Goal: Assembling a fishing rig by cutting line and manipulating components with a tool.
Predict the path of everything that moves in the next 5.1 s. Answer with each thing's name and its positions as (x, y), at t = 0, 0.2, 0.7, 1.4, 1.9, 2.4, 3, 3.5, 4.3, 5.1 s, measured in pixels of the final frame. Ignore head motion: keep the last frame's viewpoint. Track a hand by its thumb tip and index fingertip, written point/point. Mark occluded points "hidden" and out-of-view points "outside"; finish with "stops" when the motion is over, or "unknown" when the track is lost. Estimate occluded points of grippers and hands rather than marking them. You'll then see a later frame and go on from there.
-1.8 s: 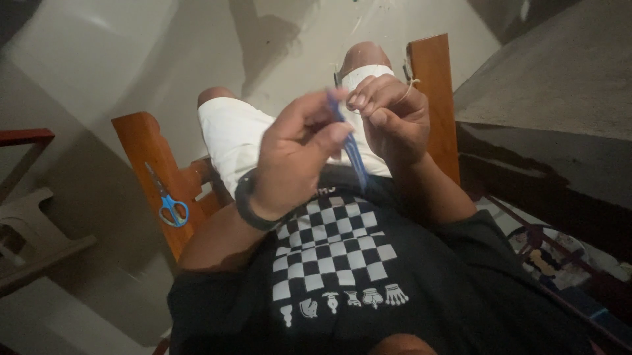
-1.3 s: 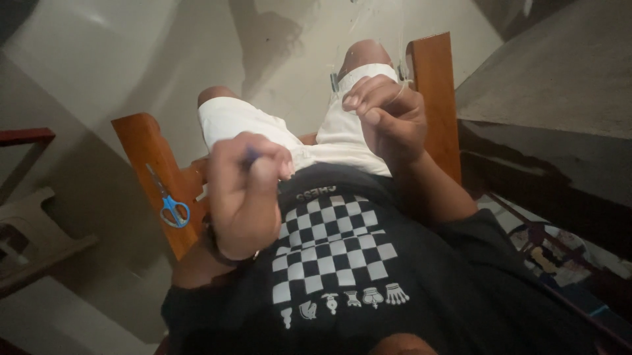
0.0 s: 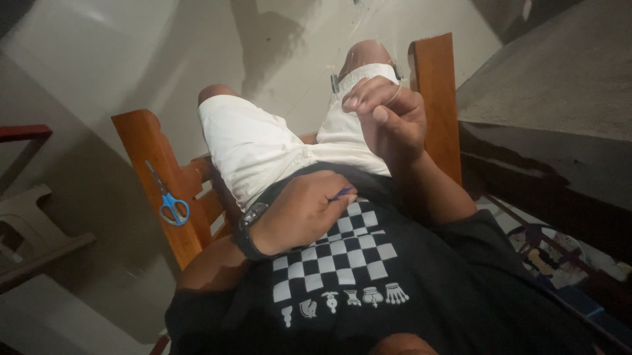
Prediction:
blue-handled scissors: (168, 199) (168, 199) (168, 199) (168, 199) (168, 199) (166, 200) (288, 155) (336, 105) (331, 107) (171, 201)
blue netting needle: (341, 194) (342, 195) (345, 193) (357, 219) hidden hidden hidden hidden hidden hidden
fishing net line with lead weights: (365, 93) (366, 92) (366, 89) (363, 75) (366, 76) (370, 76) (374, 76) (388, 76) (385, 76) (365, 86)
left hand: (351, 192)/(353, 201) (353, 193)/(353, 202) (355, 193)/(357, 196) (312, 257)/(326, 241) (281, 259)/(277, 248) (169, 207)/(162, 204) (301, 168)/(295, 149) (323, 113)/(327, 96) (315, 113)/(321, 97) (174, 211)/(166, 201)
right hand: (377, 115)/(363, 112) (377, 114)/(365, 113) (370, 110)/(367, 107) (350, 95)/(346, 95) (387, 93)/(390, 99) (381, 90)/(385, 90) (381, 90)/(376, 88) (386, 90)/(382, 85) (380, 93)/(378, 84) (390, 82)/(369, 78)

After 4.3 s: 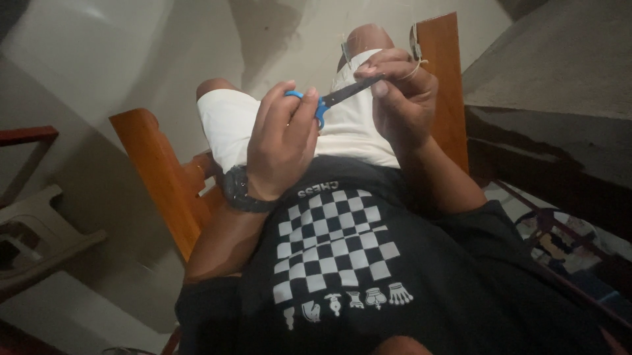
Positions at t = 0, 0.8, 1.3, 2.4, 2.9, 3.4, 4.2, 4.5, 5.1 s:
blue-handled scissors: (325, 102) (171, 200) (160, 206) stops
fishing net line with lead weights: (378, 69) (357, 80) (354, 79) (281, 130) (267, 150) (262, 159) (270, 162) (288, 145) (294, 128)
left hand: (309, 109)/(312, 93) (174, 211)/(166, 201) (312, 78)/(342, 60) (97, 161)/(106, 155) (79, 157)/(93, 147) (56, 173)/(65, 166) (85, 194)/(111, 197) (163, 116)/(196, 97) (226, 179)/(260, 165)
right hand: (374, 87)/(371, 77) (384, 74)/(361, 71) (381, 85)/(364, 73) (351, 102)/(324, 103) (315, 134)/(293, 130) (306, 157)/(285, 144) (354, 146)/(325, 137) (350, 152)/(316, 144) (295, 81)/(278, 16)

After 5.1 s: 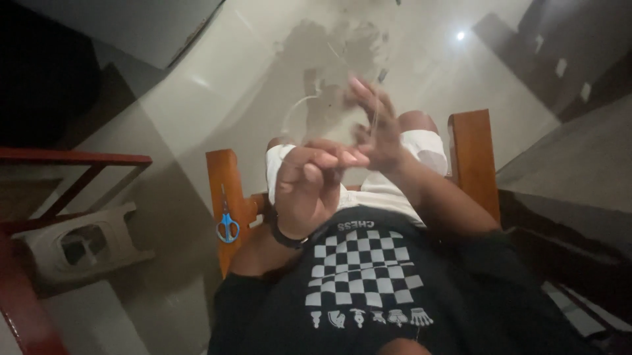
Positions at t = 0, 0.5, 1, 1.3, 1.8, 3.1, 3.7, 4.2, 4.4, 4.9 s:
blue-handled scissors: (226, 218) (226, 218) (226, 218) (226, 218) (226, 218) (228, 233) (357, 222) (408, 171) (412, 168) (416, 166)
fishing net line with lead weights: (355, 153) (366, 182) (380, 173) (372, 168) (378, 169) (412, 137) (417, 128) (412, 124) stops
left hand: (310, 169)/(334, 162) (329, 183)/(338, 177) (351, 174)/(361, 167) (345, 164)/(358, 145) (344, 167)/(353, 166) (244, 244)/(219, 237) (338, 251)/(350, 233) (384, 215)/(390, 201) (387, 215)/(391, 199) (391, 211)/(396, 201)
right hand: (359, 129)/(355, 89) (406, 66)/(394, 72) (468, 77)/(370, 96) (468, 83)/(362, 106) (481, 104)/(356, 119) (487, 88)/(361, 93) (487, 88)/(372, 83) (485, 87)/(364, 80) stops

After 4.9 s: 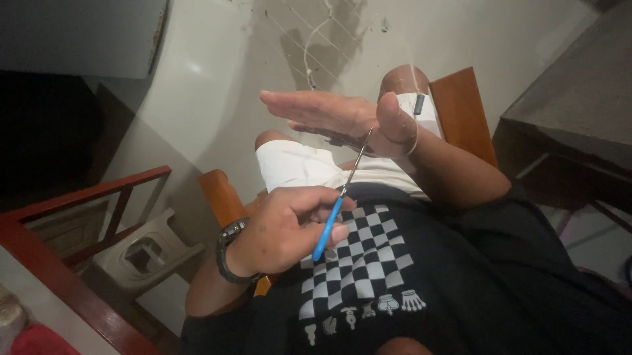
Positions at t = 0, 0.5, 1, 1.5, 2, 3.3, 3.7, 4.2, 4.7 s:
blue-handled scissors: (341, 198) (312, 200) (294, 187) (296, 184) (297, 184) (276, 174) (279, 168) (280, 167) (202, 218)
fishing net line with lead weights: (337, 143) (337, 145) (328, 151) (333, 151) (333, 152) (321, 155) (322, 155) (322, 155) (330, 169)
left hand: (344, 229)/(354, 210) (311, 223)/(320, 190) (274, 213)/(281, 179) (278, 213)/(280, 189) (275, 215)/(270, 207) (256, 205)/(255, 179) (254, 198)/(240, 197) (259, 200)/(245, 192) (207, 235)/(214, 201)
right hand: (394, 97)/(279, 99) (408, 103)/(276, 98) (398, 99)/(276, 106) (396, 97)/(274, 105) (393, 105)/(271, 103) (395, 95)/(268, 105) (401, 99)/(269, 106) (400, 102)/(269, 109) (420, 85)/(275, 129)

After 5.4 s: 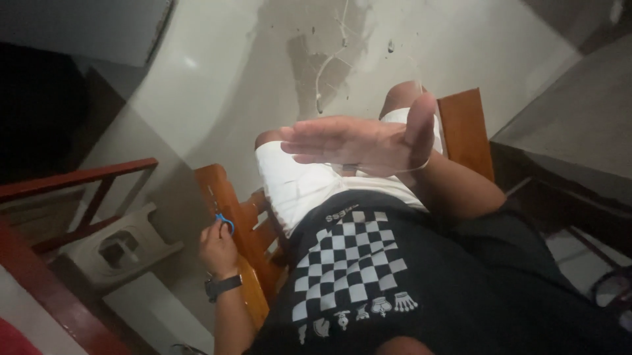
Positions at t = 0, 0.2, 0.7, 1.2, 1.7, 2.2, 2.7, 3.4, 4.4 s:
blue netting needle: hidden hidden hidden (358, 334) (254, 220) (162, 166) (136, 142) (256, 115) (223, 114)
fishing net line with lead weights: (350, 167) (359, 165) (354, 162) (347, 164) (355, 163) (339, 142) (334, 137) (347, 132) (347, 141)
left hand: (226, 228)/(220, 221) (227, 222)/(220, 219) (294, 268)/(297, 265) (313, 349)/(331, 344) (237, 213)/(245, 201) (146, 173)/(143, 156) (98, 156)/(94, 127) (202, 97)/(228, 84) (200, 112)/(204, 96)
right hand: (422, 123)/(297, 128) (436, 121)/(302, 126) (439, 105)/(302, 122) (436, 105)/(299, 122) (439, 115)/(299, 118) (382, 66)/(326, 86) (339, 125)/(335, 108) (351, 124)/(322, 99) (348, 128)/(340, 127)

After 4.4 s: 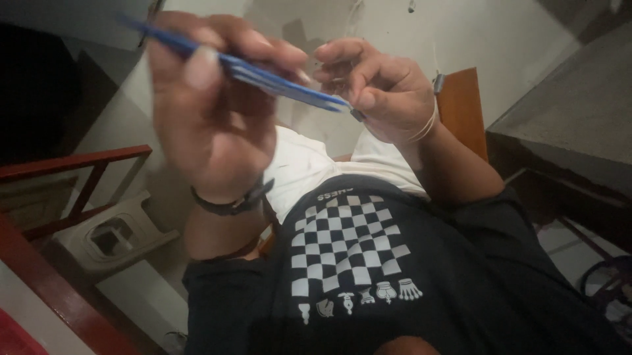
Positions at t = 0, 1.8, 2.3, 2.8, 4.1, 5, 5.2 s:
blue netting needle: (237, 67) (231, 120) (312, 90) (329, 78) hidden (321, 109) (320, 114)
fishing net line with lead weights: (357, 114) (416, 73) (372, 106) (361, 85) (329, 95) (332, 85) (332, 88)
left hand: (212, 63)/(217, 44) (244, 125)/(243, 129) (327, 116)/(329, 112) (324, 97)/(344, 69) (292, 68)/(294, 84) (318, 77)/(338, 105) (323, 81)/(331, 122)
right hand: (360, 100)/(351, 99) (509, 36)/(464, 5) (375, 135)/(336, 83) (363, 104)/(355, 106) (332, 108)/(327, 105) (335, 99)/(327, 93) (335, 100)/(326, 95)

